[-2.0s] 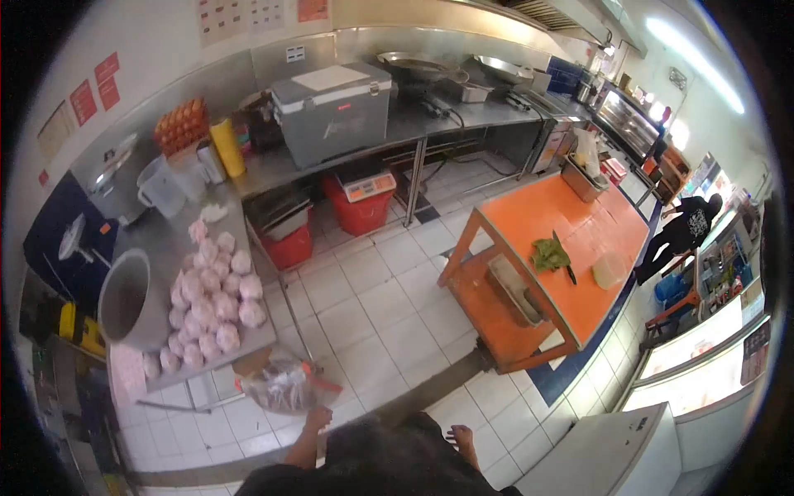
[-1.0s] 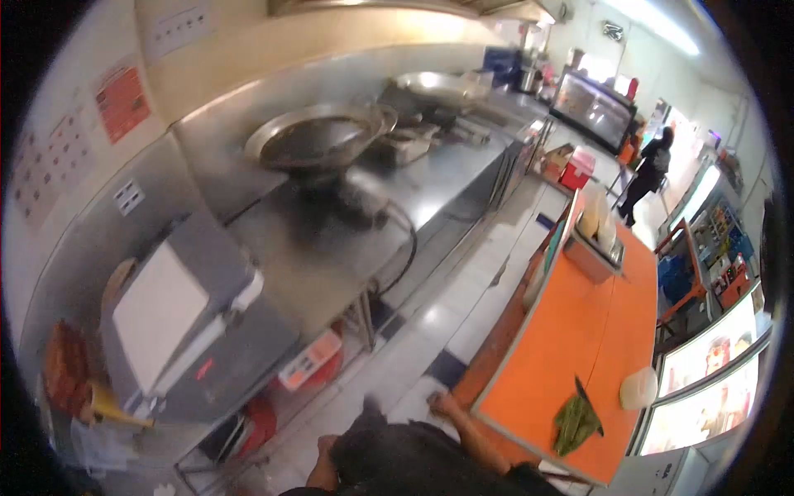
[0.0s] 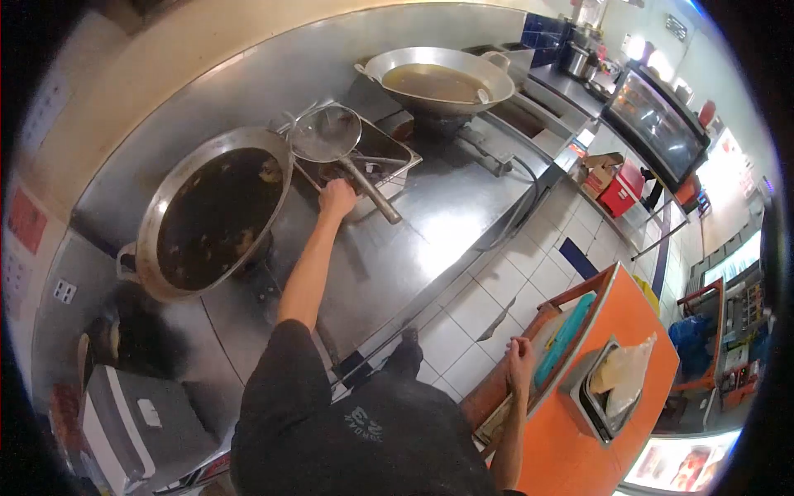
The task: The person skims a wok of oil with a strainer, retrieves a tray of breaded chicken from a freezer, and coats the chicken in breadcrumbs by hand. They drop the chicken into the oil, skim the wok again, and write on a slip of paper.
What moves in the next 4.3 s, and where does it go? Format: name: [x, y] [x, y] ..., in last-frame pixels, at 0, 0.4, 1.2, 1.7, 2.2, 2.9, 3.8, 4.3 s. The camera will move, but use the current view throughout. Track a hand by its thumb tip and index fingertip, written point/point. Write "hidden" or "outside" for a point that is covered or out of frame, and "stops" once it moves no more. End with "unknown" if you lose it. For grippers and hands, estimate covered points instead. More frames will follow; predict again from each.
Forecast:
large mesh strainer with steel handle: [333, 144] [333, 144] [333, 144] [348, 129] [350, 124] [354, 106] [367, 79] [377, 82]
red-handled metal tongs: [325, 188] [349, 166] [353, 179] [396, 93] [412, 123] [409, 156] stops
small wire-handled skimmer: hidden [341, 170] [341, 170] [341, 170] [341, 170] [341, 169] [312, 155] [305, 174]
left hand: [350, 182]/[346, 184] [348, 172]/[340, 177] [361, 186]/[349, 193] [401, 88]/[391, 90] [419, 113]/[414, 121] [386, 168]/[398, 170] [344, 175]/[343, 193] [346, 190]/[347, 212]
right hand: [514, 338]/[511, 337] [463, 248]/[458, 250] [405, 167]/[392, 183] [405, 174]/[399, 190] [405, 176]/[398, 188] [417, 142]/[425, 144] [435, 151]/[440, 155] [437, 152]/[444, 157]

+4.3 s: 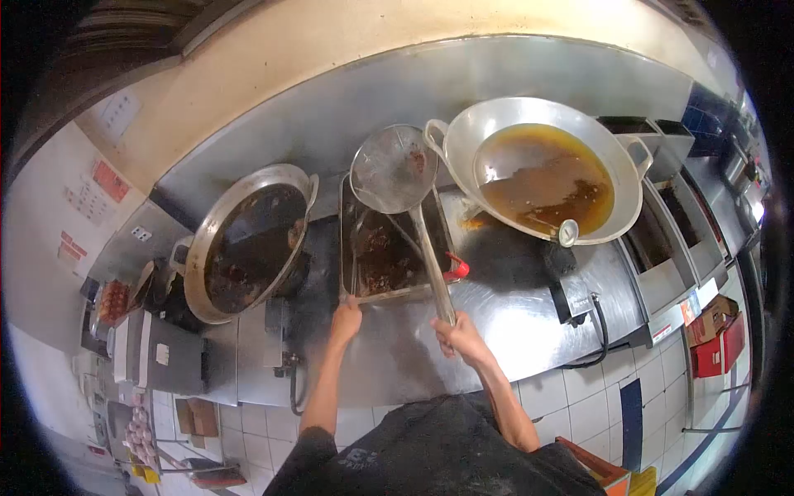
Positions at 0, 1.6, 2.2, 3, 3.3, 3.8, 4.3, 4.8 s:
large mesh strainer with steel handle: [401, 186] [390, 305] stops
left hand: [350, 292]/[352, 307] [407, 429]/[416, 426] outside outside outside unknown
right hand: [431, 318]/[440, 325] [412, 494]/[415, 492] outside [210, 477]/[212, 476] outside unknown

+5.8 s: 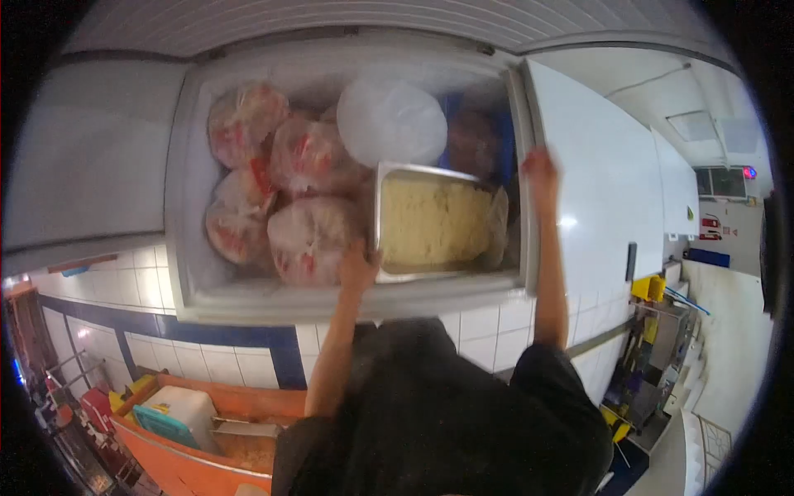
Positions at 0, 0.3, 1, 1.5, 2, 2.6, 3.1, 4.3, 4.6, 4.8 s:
steel tray of breadcrumbs and chicken: [437, 223] [432, 233] [447, 215] [473, 487] outside outside outside outside outside outside
crumpled clear plastic bag: [498, 223] [498, 223] [508, 185] [439, 455] outside outside outside outside outside outside
left hand: [376, 248]/[367, 243] [382, 239]/[372, 238] [454, 310]/[441, 304] outside outside outside outside outside outside outside
right hand: [540, 153]/[530, 157] [495, 227]/[500, 226] [496, 190]/[500, 188] [446, 428]/[467, 405] outside outside outside outside outside outside

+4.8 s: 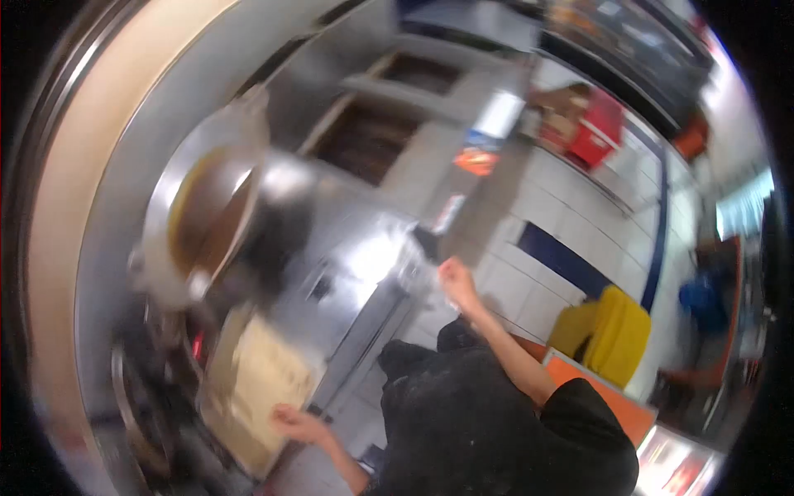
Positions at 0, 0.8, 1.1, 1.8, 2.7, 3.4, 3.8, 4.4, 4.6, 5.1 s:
crumpled clear plastic bag: [419, 273] [633, 260] [593, 310] [610, 299] hidden hidden hidden hidden hidden hidden
left hand: [288, 406]/[284, 404] [642, 239]/[645, 242] [614, 209]/[611, 212] [599, 185]/[597, 188] [598, 298]/[595, 296] [324, 438]/[322, 433] [247, 445]/[249, 441] [246, 433]/[248, 430] [240, 456]/[241, 454] outside
right hand: [440, 273]/[439, 274] [638, 270]/[635, 269] [603, 322]/[602, 319] [621, 312]/[618, 314] [520, 327]/[517, 330] [405, 310]/[411, 309] [409, 347]/[415, 348] [270, 363]/[275, 359] [261, 373]/[265, 369] [280, 482]/[283, 480]

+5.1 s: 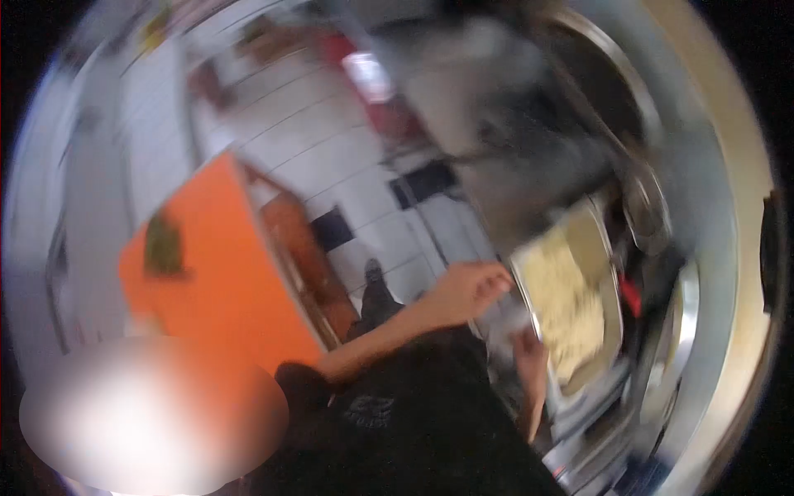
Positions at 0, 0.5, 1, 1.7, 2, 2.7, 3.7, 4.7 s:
left hand: [505, 282]/[505, 276] [516, 268]/[514, 271] [596, 346]/[599, 337] [615, 337]/[614, 343] [612, 337]/[610, 342] [592, 336]/[594, 334] [596, 363]/[594, 351] [634, 356]/[648, 323]
right hand: [516, 332]/[513, 333] [516, 288]/[522, 294] [605, 358]/[600, 357] [614, 372]/[612, 365] [604, 347]/[604, 335] [596, 337]/[601, 343] [590, 379]/[591, 380] [632, 345]/[622, 348]

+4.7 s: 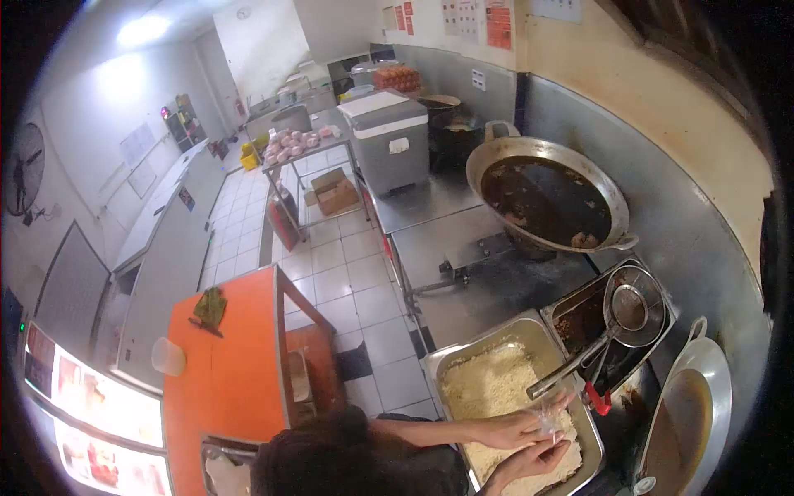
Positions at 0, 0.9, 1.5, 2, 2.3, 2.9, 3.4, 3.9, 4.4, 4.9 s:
steel tray of breadcrumbs and chicken: [511, 403] [511, 403] [516, 422] [510, 426] [507, 427] [504, 432] stops
left hand: [547, 438]/[568, 397] [555, 417]/[557, 418] [552, 431]/[544, 417] [562, 437]/[560, 415] [562, 438]/[557, 431] [520, 410]/[532, 393] [523, 436]/[537, 414] [527, 423]/[536, 410] [521, 386]/[515, 370] [514, 394]/[513, 382]
right hand: [558, 432]/[546, 438] [509, 453]/[498, 458] outside outside outside outside outside outside outside outside

